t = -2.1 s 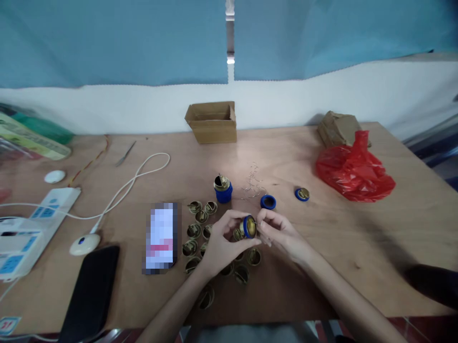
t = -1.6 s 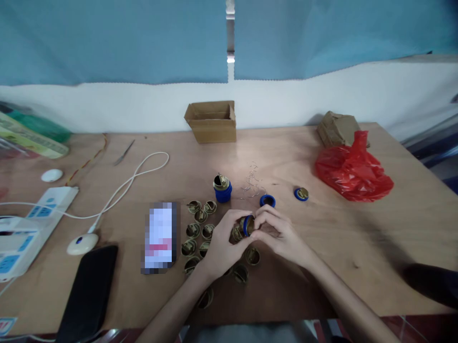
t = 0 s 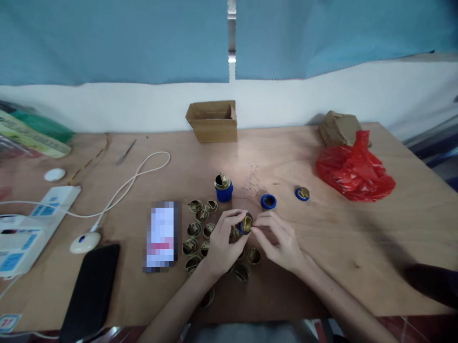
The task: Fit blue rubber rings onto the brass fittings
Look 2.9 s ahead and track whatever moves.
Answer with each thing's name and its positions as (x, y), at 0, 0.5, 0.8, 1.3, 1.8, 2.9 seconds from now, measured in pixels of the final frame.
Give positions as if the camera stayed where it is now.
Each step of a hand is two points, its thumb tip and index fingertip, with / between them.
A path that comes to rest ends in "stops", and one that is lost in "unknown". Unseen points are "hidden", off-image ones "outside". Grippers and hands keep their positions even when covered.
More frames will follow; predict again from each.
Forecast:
left hand: (247, 227)/(246, 217) (247, 228)/(247, 218) (248, 229)/(256, 216) (244, 223)/(247, 209) (254, 228)/(249, 212) (251, 230)/(253, 215)
right hand: (255, 229)/(253, 229) (255, 224)/(256, 227) (255, 222)/(257, 225) (250, 226)/(250, 227) (256, 219)/(250, 229) (256, 226)/(256, 227)

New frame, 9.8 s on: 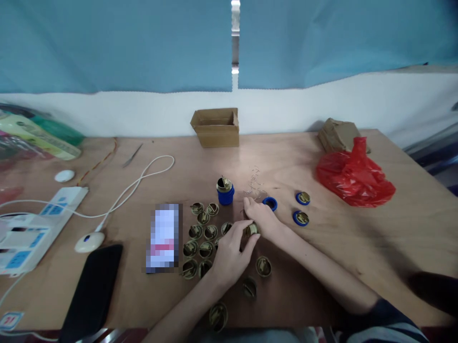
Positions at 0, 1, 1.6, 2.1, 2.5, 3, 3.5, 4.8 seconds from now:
brass fitting: (250, 230) (259, 247) (242, 225) (255, 235) (257, 236) (256, 234) (255, 238) (258, 235)
left hand: (252, 234)/(253, 224) (264, 250)/(263, 237) (249, 232)/(243, 216) (255, 243)/(254, 227) (258, 245)/(257, 230) (250, 239)/(259, 223) (251, 242)/(259, 231) (252, 242)/(257, 228)
right hand: (252, 210)/(246, 209) (239, 215)/(248, 210) (256, 213)/(263, 223) (261, 223)/(263, 234) (260, 229)/(267, 237) (255, 239)/(259, 251) (257, 243)/(252, 254) (252, 238)/(262, 236)

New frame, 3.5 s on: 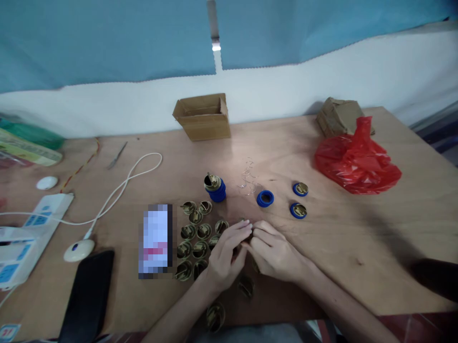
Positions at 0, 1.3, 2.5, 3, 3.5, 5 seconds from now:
brass fitting: (248, 237) (251, 235) (246, 235) (249, 235) (249, 233) (245, 228)
blue rubber ring: (266, 197) (266, 197) (266, 197) (266, 197) (266, 197) (245, 221)
left hand: (244, 242)/(250, 231) (246, 242)/(248, 228) (248, 237)/(248, 224) (253, 239)/(252, 229) (253, 237)/(252, 228) (239, 227)/(239, 212)
right hand: (250, 242)/(245, 254) (244, 238)/(254, 235) (243, 237)/(248, 237) (258, 206)/(259, 214) (261, 192)/(260, 185) (255, 224)/(250, 219)

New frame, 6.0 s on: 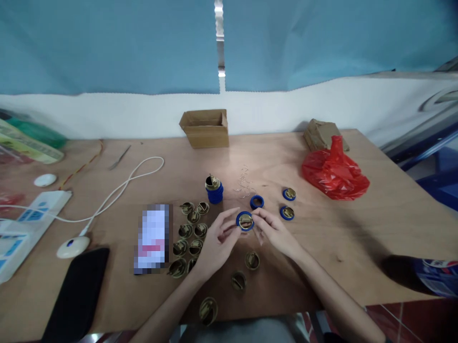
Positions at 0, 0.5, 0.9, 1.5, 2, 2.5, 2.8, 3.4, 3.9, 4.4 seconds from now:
brass fitting: (245, 221) (244, 220) (254, 227) (301, 237) hidden hidden hidden (299, 233) stops
blue rubber ring: (245, 222) (243, 218) (252, 227) (300, 237) hidden hidden hidden (299, 235) stops
brass fitting: (208, 310) (208, 310) (208, 310) (208, 308) (215, 291) (230, 227) (233, 222) (237, 225) (237, 223) (238, 228)
blue rubber ring: (257, 202) (257, 202) (257, 202) (257, 202) (257, 202) (255, 202) (257, 202) (235, 225) stops
left hand: (243, 225)/(239, 210) (242, 225)/(241, 212) (244, 229)/(246, 215) (215, 309)/(216, 288) (218, 299)/(221, 281) (239, 232)/(237, 221) (240, 229)/(235, 213) (236, 234)/(235, 213) (229, 223)/(229, 209) (232, 225)/(228, 218)
right hand: (251, 215)/(250, 224) (252, 220)/(246, 218) (257, 225)/(261, 233) (305, 233)/(309, 237) (271, 213)/(271, 215) (255, 204)/(255, 200) (256, 206)/(254, 198) (238, 236)/(231, 220) (243, 233)/(240, 207) (247, 227)/(240, 220)

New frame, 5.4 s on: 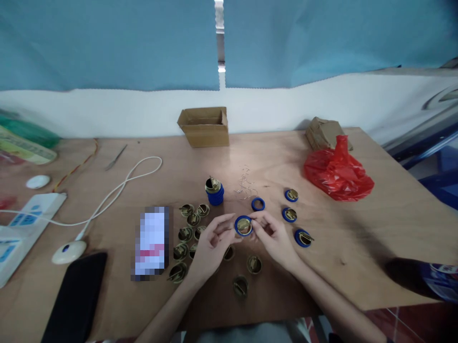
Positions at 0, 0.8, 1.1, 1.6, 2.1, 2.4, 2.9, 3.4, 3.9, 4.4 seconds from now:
brass fitting: (244, 226) (241, 227) (237, 227) (242, 235) (239, 235) (240, 236) (238, 236) (237, 234) (235, 230) (234, 234)
blue rubber ring: (243, 225) (241, 222) (236, 228) (241, 237) (238, 237) (239, 237) (238, 237) (237, 236) (234, 232) (233, 236)
left hand: (237, 229)/(235, 218) (235, 226)/(238, 219) (239, 233)/(238, 218) (247, 245)/(244, 230) (245, 244)/(244, 229) (244, 245)/(243, 229) (244, 244)/(243, 229) (243, 242)/(241, 228) (239, 238)/(237, 222) (236, 239)/(240, 224)
right hand: (251, 221)/(247, 222) (252, 226)/(247, 220) (245, 238)/(239, 235) (258, 203)/(255, 201) (237, 194)/(242, 188) (239, 190)/(241, 185) (242, 188)/(240, 190) (248, 200)/(241, 202) (261, 210)/(255, 216) (249, 222)/(248, 222)

